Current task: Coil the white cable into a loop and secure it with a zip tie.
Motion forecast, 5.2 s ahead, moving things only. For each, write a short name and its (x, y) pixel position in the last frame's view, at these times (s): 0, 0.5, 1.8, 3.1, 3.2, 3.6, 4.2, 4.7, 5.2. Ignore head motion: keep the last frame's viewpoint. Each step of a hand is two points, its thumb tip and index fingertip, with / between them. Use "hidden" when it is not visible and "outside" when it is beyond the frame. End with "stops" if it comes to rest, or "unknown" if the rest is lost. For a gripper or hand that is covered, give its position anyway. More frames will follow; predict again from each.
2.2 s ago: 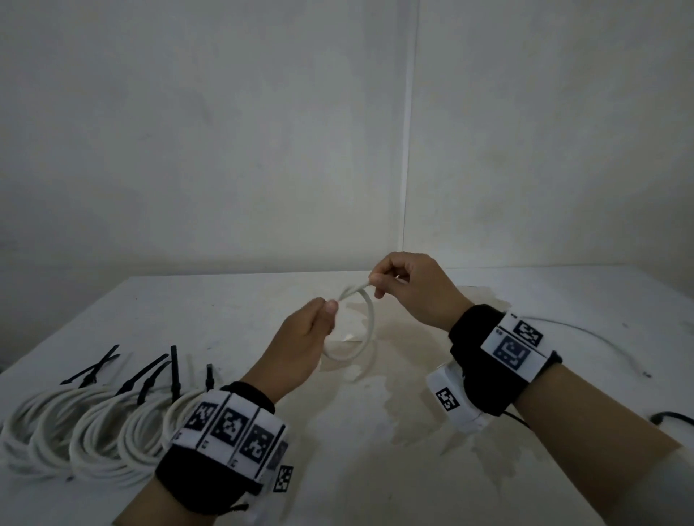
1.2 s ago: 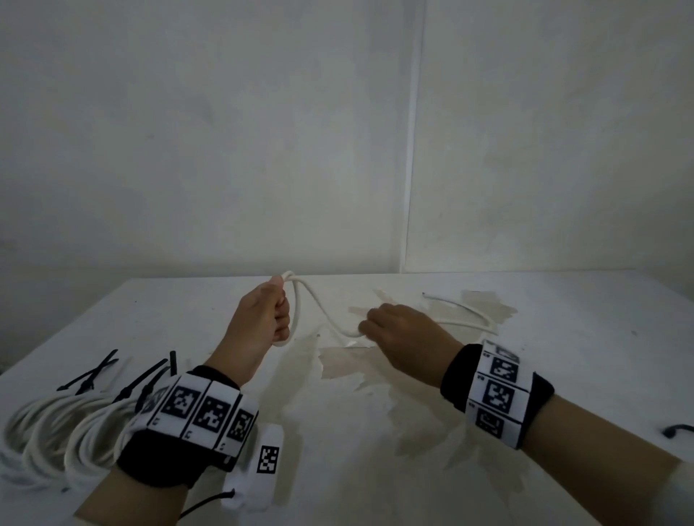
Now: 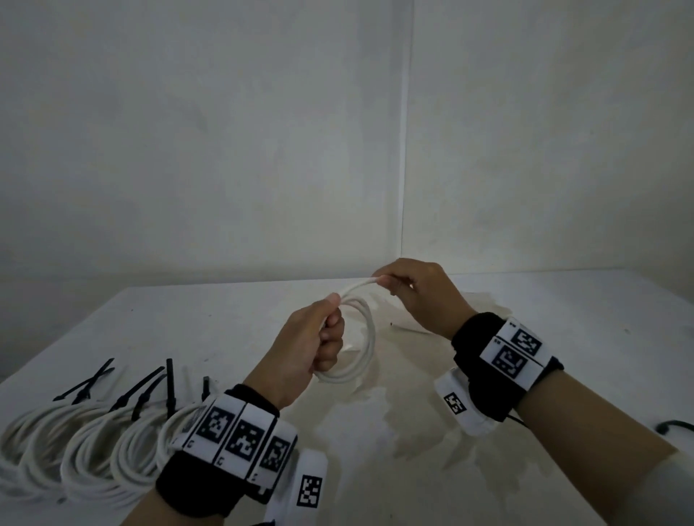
white cable: (349, 337) (282, 273) (365, 344) (368, 358) (367, 357) (373, 358) (376, 342) (384, 348) (369, 355)
left hand: (334, 294)/(326, 323) (237, 245)/(240, 271) (360, 296)/(357, 328) (353, 301)/(346, 337) (353, 302)/(349, 336) (355, 303)/(353, 336) (344, 293)/(368, 326) (367, 292)/(364, 332) (348, 297)/(338, 335)
right hand: (376, 275)/(371, 278) (414, 283)/(405, 284) (359, 308)/(361, 307) (382, 293)/(383, 329) (378, 295)/(390, 327) (385, 281)/(390, 317) (377, 291)/(371, 298) (394, 298)/(379, 300) (405, 285)/(398, 286)

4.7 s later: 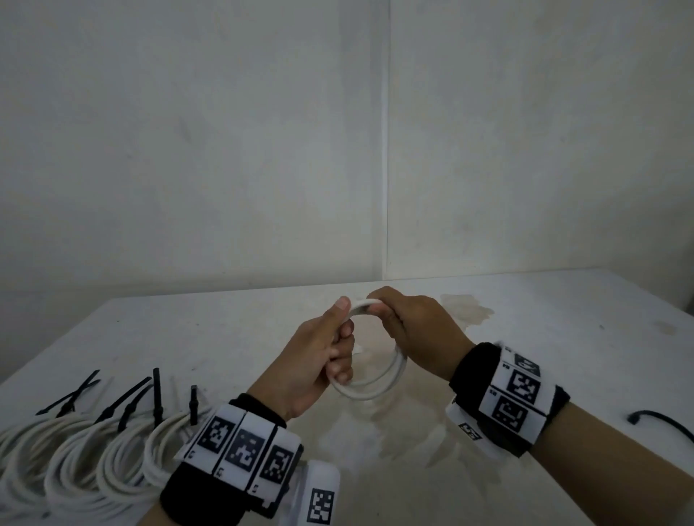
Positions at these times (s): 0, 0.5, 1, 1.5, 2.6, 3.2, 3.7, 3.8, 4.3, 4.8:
white cable: (367, 349) (352, 356) (351, 341) (348, 335) (348, 329) (356, 328) (361, 351) (360, 346) (355, 360) (371, 358)
left hand: (349, 295)/(346, 334) (331, 301)/(321, 337) (326, 292)/(320, 332) (318, 288)/(314, 326) (313, 284)/(314, 325) (315, 306)/(329, 338) (335, 295)/(338, 338) (325, 294)/(329, 332) (324, 313)/(353, 337) (354, 303)/(352, 342)
right hand: (374, 300)/(362, 303) (386, 288)/(381, 289) (353, 321)/(342, 300) (354, 341)/(333, 290) (363, 323)/(359, 307) (368, 300)/(358, 297) (360, 305)/(348, 309) (369, 291)/(351, 295) (363, 305)/(351, 323) (376, 304)/(359, 314)

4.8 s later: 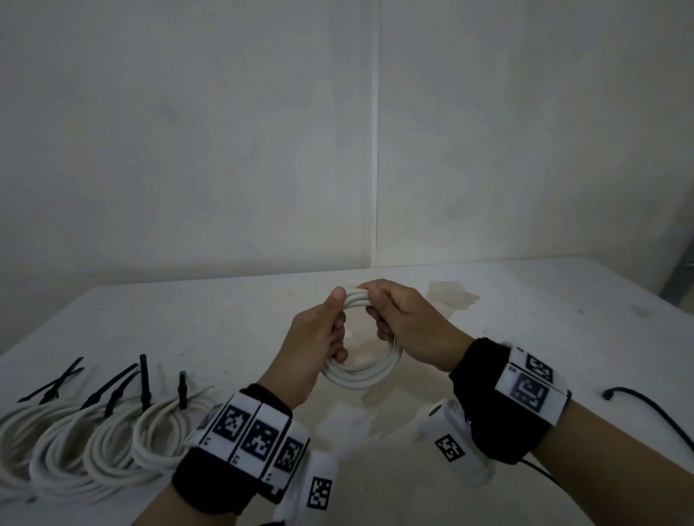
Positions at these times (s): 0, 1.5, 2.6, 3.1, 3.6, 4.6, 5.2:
white cable: (361, 339) (523, 361) (360, 330) (330, 334) (327, 324) (335, 332) (337, 340)
black zip tie: (656, 408) (656, 408) (376, 326) (331, 311) (321, 306) (325, 294) (332, 314)
left hand: (344, 286)/(342, 324) (500, 308)/(506, 338) (340, 288)/(344, 316) (305, 290)/(323, 317) (297, 279)/(318, 291) (304, 274)/(330, 302) (312, 282)/(323, 317)
right hand: (366, 287)/(349, 297) (640, 385)/(649, 377) (390, 328)/(383, 322) (340, 313)/(355, 304) (347, 317)/(319, 311) (329, 300)/(329, 312) (326, 297)/(326, 314)

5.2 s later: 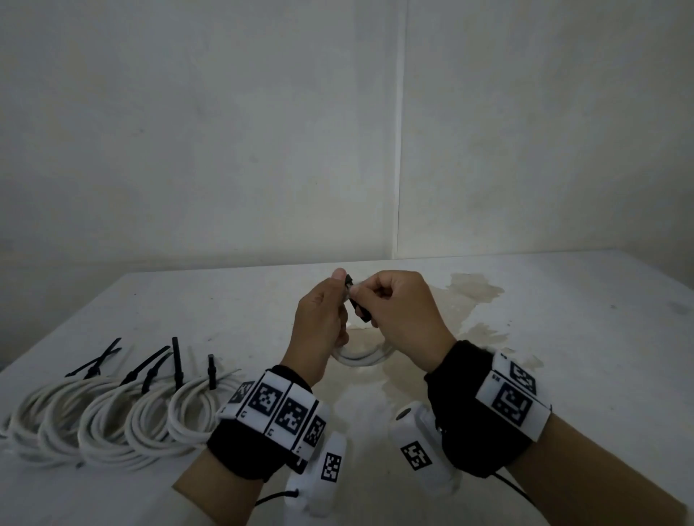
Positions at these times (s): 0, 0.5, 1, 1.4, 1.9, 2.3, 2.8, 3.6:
white cable: (361, 328) (361, 329) (362, 325) (364, 331) (381, 347) (380, 339) (372, 346) (293, 373)
black zip tie: (357, 302) (349, 289) (350, 270) (355, 290) (388, 270) (386, 254) (388, 258) (282, 308)
left hand: (337, 269)/(347, 304) (337, 274)/(363, 282) (352, 273)/(372, 280) (352, 276)/(369, 288) (378, 293)/(392, 307) (377, 283)/(389, 298) (377, 288)/(387, 306) (269, 350)/(282, 337)
right hand: (351, 284)/(351, 301) (352, 287)/(374, 292) (355, 287)/(386, 282) (372, 258)/(367, 269) (396, 223)/(391, 243) (375, 261)/(391, 271) (378, 268)/(384, 276) (303, 327)/(290, 319)

